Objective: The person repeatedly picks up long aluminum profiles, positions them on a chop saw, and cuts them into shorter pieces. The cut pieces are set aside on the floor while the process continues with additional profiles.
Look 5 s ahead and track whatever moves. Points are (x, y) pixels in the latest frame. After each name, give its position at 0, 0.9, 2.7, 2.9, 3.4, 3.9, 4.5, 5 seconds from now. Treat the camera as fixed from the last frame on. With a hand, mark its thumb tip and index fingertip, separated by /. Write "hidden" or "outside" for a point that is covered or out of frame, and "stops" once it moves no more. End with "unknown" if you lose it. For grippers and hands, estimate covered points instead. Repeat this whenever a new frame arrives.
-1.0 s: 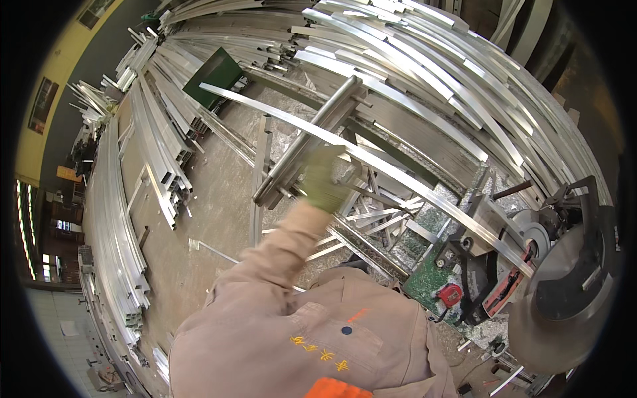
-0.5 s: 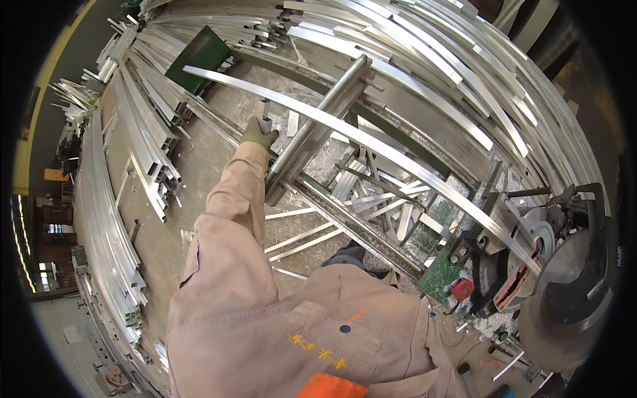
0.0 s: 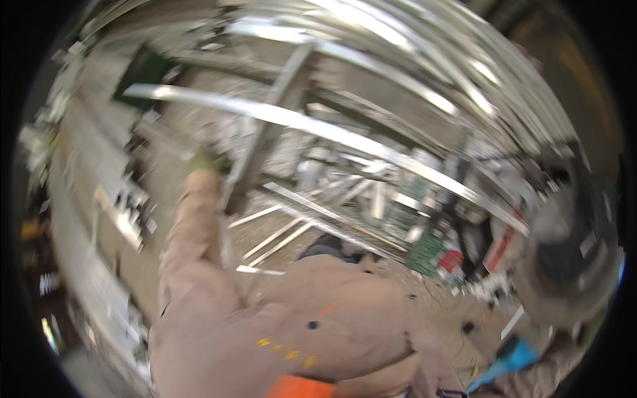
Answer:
long aluminum profile: (358, 145) (443, 172) (437, 184) (433, 185) (437, 188) (436, 190) (434, 193) (434, 196)
chop saw head with blade guard: (567, 249) (580, 256) (564, 249) (574, 242) (570, 252) stops
left hand: (228, 154)/(213, 148) (460, 198)/(443, 168) (465, 210)/(450, 195) (456, 208)/(438, 189) (454, 209)/(440, 192) (458, 212)/(440, 192) (458, 213)/(438, 195) (453, 217)/(437, 199)
right hand: (590, 302)/(599, 290) (592, 281)/(608, 264) (591, 279)/(607, 259) (590, 277)/(607, 258) (580, 290)/(594, 274) (578, 292)/(593, 276) (574, 296)/(588, 283) (575, 292)/(590, 278)

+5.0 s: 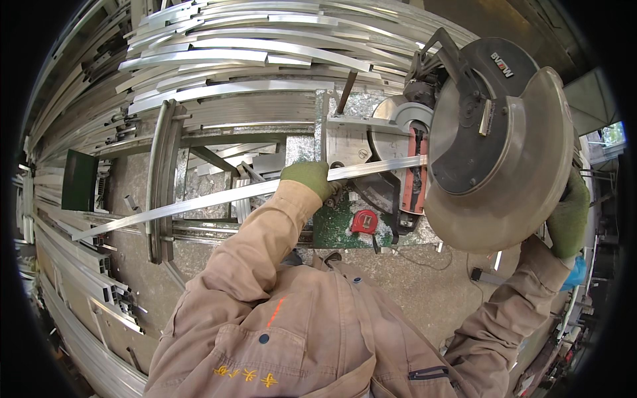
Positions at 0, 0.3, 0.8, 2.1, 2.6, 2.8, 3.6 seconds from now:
long aluminum profile: (329, 174) (329, 175) (327, 172) (339, 164) (336, 165) (337, 165) (341, 153)
chop saw head with blade guard: (496, 144) (496, 142) (507, 98) (478, 78) stops
left hand: (342, 184)/(321, 176) (344, 185)/(322, 176) (342, 183)/(320, 173) (337, 177)/(309, 167) (337, 178)/(309, 169) (335, 179)/(309, 167) (337, 167)/(312, 156)
right hand: (541, 185)/(553, 156) (543, 180)/(554, 151) (569, 98)/(576, 75) (384, 231)/(398, 229) (386, 233)/(401, 226) (387, 231)/(402, 225) (376, 216)/(390, 233)

